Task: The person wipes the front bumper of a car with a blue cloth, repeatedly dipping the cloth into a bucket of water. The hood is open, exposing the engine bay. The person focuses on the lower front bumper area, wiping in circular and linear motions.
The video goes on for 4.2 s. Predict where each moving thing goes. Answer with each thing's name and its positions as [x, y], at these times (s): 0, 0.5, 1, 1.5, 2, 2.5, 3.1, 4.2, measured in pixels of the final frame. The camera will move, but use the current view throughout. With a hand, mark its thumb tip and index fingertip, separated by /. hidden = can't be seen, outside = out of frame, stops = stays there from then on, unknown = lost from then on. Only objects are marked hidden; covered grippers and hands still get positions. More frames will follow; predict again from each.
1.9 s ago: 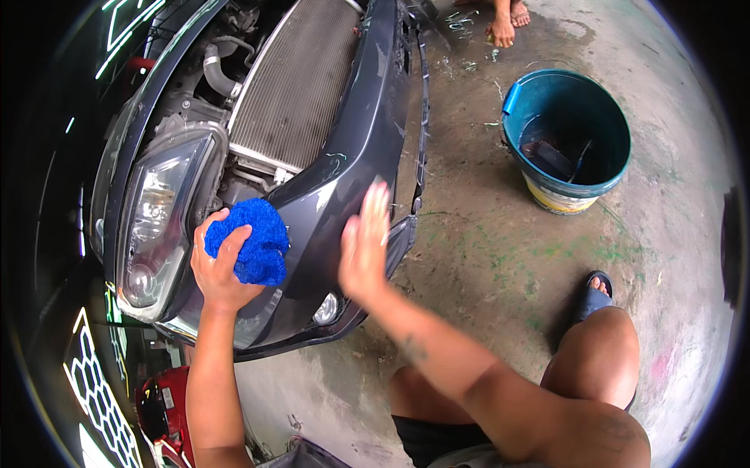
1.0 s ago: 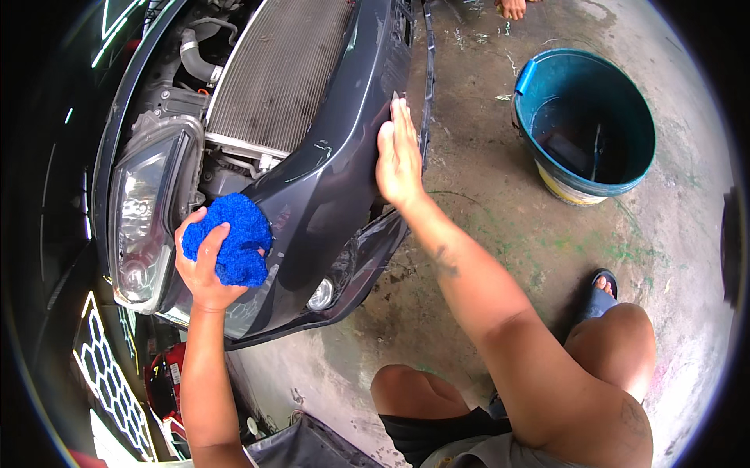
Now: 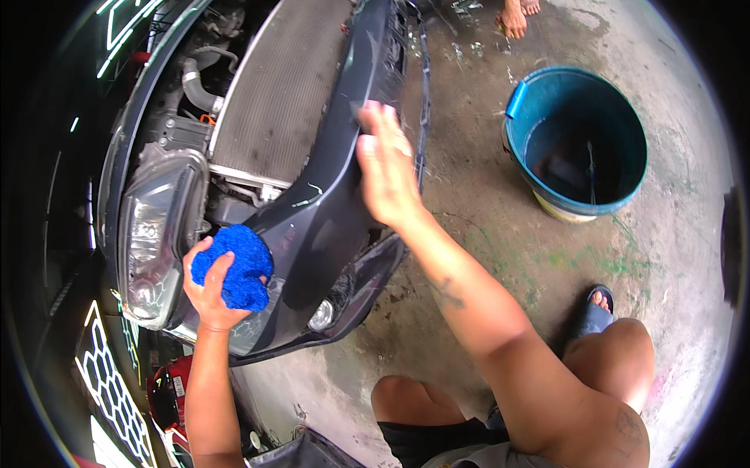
small sandpaper piece: [366, 112] [387, 126] [367, 158] [375, 124] [372, 104] [361, 168] [337, 247] [356, 168]
right hand: [364, 138]/[373, 108] [366, 157]/[387, 125] [337, 201]/[365, 160] [347, 162]/[374, 124] [352, 136]/[374, 104] [337, 215]/[356, 168] [301, 289]/[321, 245] [322, 204]/[358, 163]

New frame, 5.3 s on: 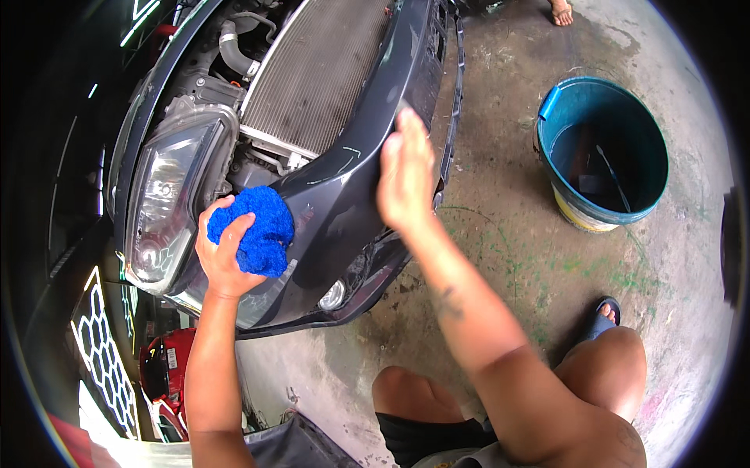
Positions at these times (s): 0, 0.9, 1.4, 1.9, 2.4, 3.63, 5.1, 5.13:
blue microfiber cloth: [254, 229] [259, 231] [255, 229] [254, 232] [255, 231] [255, 231] [246, 251] [248, 247]
small sandpaper piece: [405, 113] [392, 197] [428, 124] [407, 106] [427, 122] [395, 118] [408, 62] [417, 43]
left hand: [269, 245]/[251, 215] [279, 247]/[256, 213] [269, 246]/[252, 216] [267, 245]/[249, 216] [268, 245]/[249, 215] [270, 246]/[252, 216] [265, 265]/[239, 235] [268, 261]/[242, 230]
right hand: [389, 141]/[405, 111] [369, 227]/[394, 188] [415, 146]/[431, 124] [390, 148]/[408, 107] [414, 154]/[429, 121] [369, 162]/[394, 121] [391, 97]/[407, 64] [401, 74]/[416, 47]

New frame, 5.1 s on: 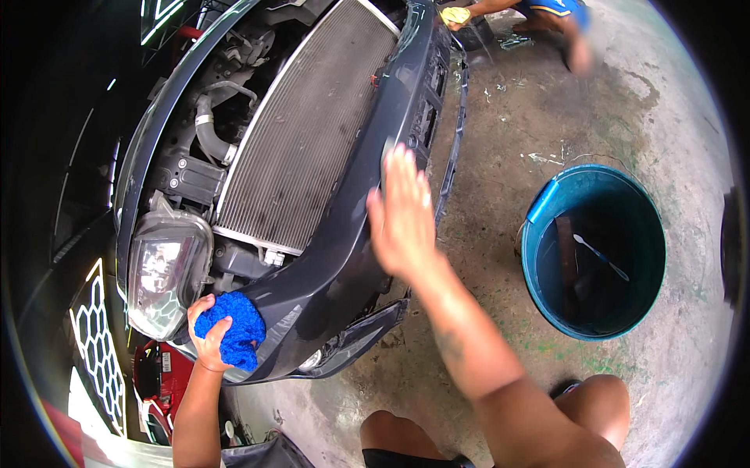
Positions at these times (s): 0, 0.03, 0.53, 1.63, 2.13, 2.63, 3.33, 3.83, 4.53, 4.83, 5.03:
blue microfiber cloth: [234, 328] [237, 324] [244, 316] [241, 322] [243, 316] stops
small sandpaper piece: [395, 151] [408, 127] [432, 88] [394, 188] [348, 282] [355, 311] [388, 273] [374, 204] [385, 255] [361, 285] [393, 215]
left hand: [251, 338]/[228, 317] [254, 334]/[230, 313] [257, 328]/[234, 307] [259, 331]/[234, 308] [257, 329]/[237, 307] [261, 326]/[239, 304] [258, 326]/[237, 305] [252, 325]/[233, 307] [254, 322]/[236, 304] [255, 321]/[236, 304] [259, 327]/[237, 304]
right hand: [372, 195]/[394, 153] [386, 167]/[407, 129] [405, 125]/[427, 97] [364, 230]/[390, 189] [318, 312]/[342, 272] [333, 325]/[358, 295] [369, 301]/[393, 262] [359, 251]/[381, 202] [352, 292]/[381, 254] [333, 307]/[362, 269] [354, 248]/[388, 211]

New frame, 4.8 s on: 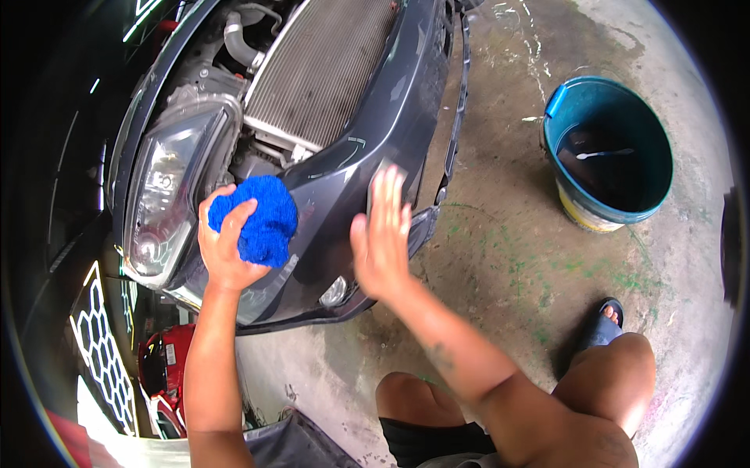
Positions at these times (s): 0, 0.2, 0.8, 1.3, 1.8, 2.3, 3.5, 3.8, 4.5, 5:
blue microfiber cloth: [257, 219] [254, 222] [253, 221] [263, 206] [262, 199] [328, 238] [530, 336] hidden hidden hidden
teal plastic bucket: [608, 152] [608, 152] [608, 152] [598, 162] [590, 263] [592, 337] stops
small sandpaper piece: [390, 174] [417, 102] [560, 118] hidden hidden hidden hidden hidden hidden hidden
left hand: [268, 235]/[249, 201] [271, 245]/[250, 203] [277, 241]/[251, 206] [280, 230]/[252, 200] [280, 222]/[250, 191] [345, 254]/[338, 230] [556, 355]/[555, 337] [547, 354]/[548, 336] [543, 351]/[540, 334] [549, 351]/[542, 337]
right hand: [361, 200]/[389, 159] [381, 132]/[409, 105] [555, 121]/[561, 110] [577, 214]/[589, 210] [581, 343]/[596, 334] [617, 391]/[616, 380] [580, 285]/[574, 270] [568, 277]/[563, 268] [551, 278]/[547, 269] [567, 289]/[565, 271]

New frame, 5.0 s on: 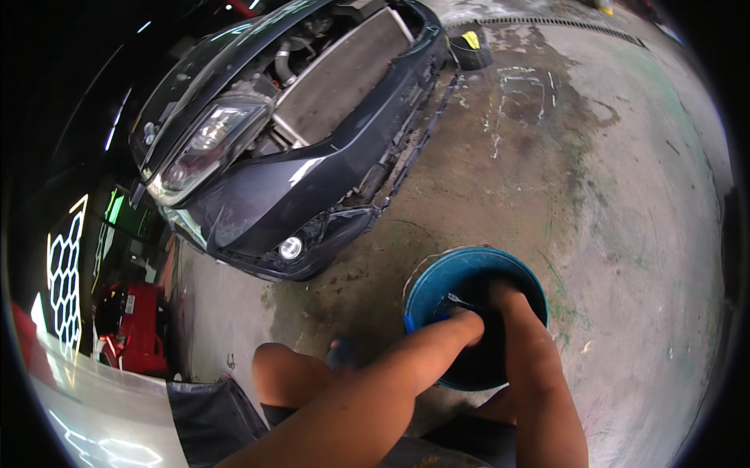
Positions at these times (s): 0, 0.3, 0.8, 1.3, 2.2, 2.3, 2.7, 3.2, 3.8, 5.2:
blue microfiber cloth: hidden [478, 324] [284, 184] [222, 196] [226, 195] [222, 196] [234, 186] stops
small sandpaper piece: hidden hidden [525, 283] [513, 294] [342, 197] [321, 200] [352, 182] [364, 175] [342, 205] [347, 160]
left hand: [463, 351]/[461, 341] [478, 334]/[490, 310] [279, 200]/[292, 174] [228, 205]/[220, 191] [228, 204]/[221, 190] [227, 205]/[220, 191] [236, 198]/[232, 181] [242, 196]/[238, 178] [237, 194]/[234, 179] [243, 196]/[235, 181]
right hand: [491, 305]/[495, 292] [497, 297]/[499, 288] [527, 296]/[537, 289] [498, 295]/[533, 276] [326, 202]/[350, 189] [304, 213]/[328, 198] [328, 195]/[353, 183] [342, 191]/[364, 178] [323, 216]/[343, 200] [323, 177]/[348, 161]

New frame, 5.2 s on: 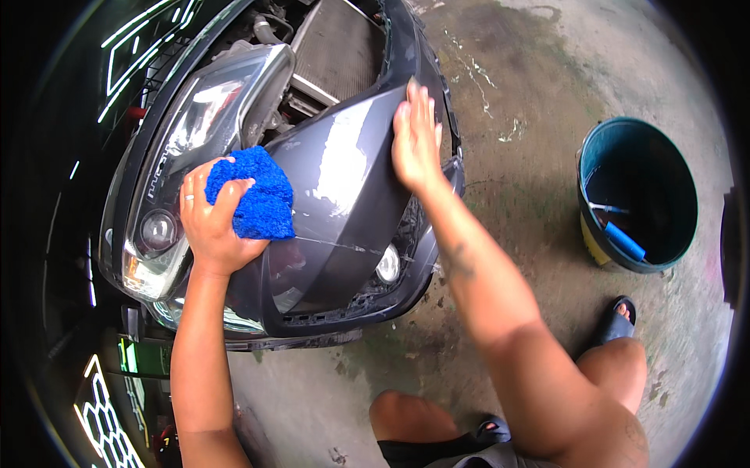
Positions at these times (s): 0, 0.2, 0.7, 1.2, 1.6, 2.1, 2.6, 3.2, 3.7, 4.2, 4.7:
blue microfiber cloth: [253, 193] [245, 198] [252, 194] [246, 199] [245, 200] [241, 204] [247, 201] [243, 206] [241, 206] [242, 201] [243, 196]
small sandpaper piece: [415, 88] [377, 154] [407, 82] [395, 110] [388, 122] [386, 168] [414, 97] [414, 83] [419, 119] [405, 160] [386, 192]
left hand: [271, 212]/[248, 182] [263, 219]/[241, 188] [266, 217]/[244, 185] [263, 222]/[241, 187] [264, 222]/[241, 189] [264, 225]/[240, 191] [264, 223]/[241, 187] [263, 226]/[243, 188] [260, 233]/[238, 194] [258, 220]/[240, 185] [256, 211]/[238, 177]
right hand: [392, 124]/[409, 98] [360, 194]/[378, 152] [386, 121]/[402, 92] [373, 146]/[392, 108] [368, 156]/[387, 119] [375, 200]/[388, 159] [397, 124]/[411, 100] [413, 96]/[418, 79] [414, 141]/[419, 115] [385, 200]/[404, 163] [361, 232]/[384, 191]

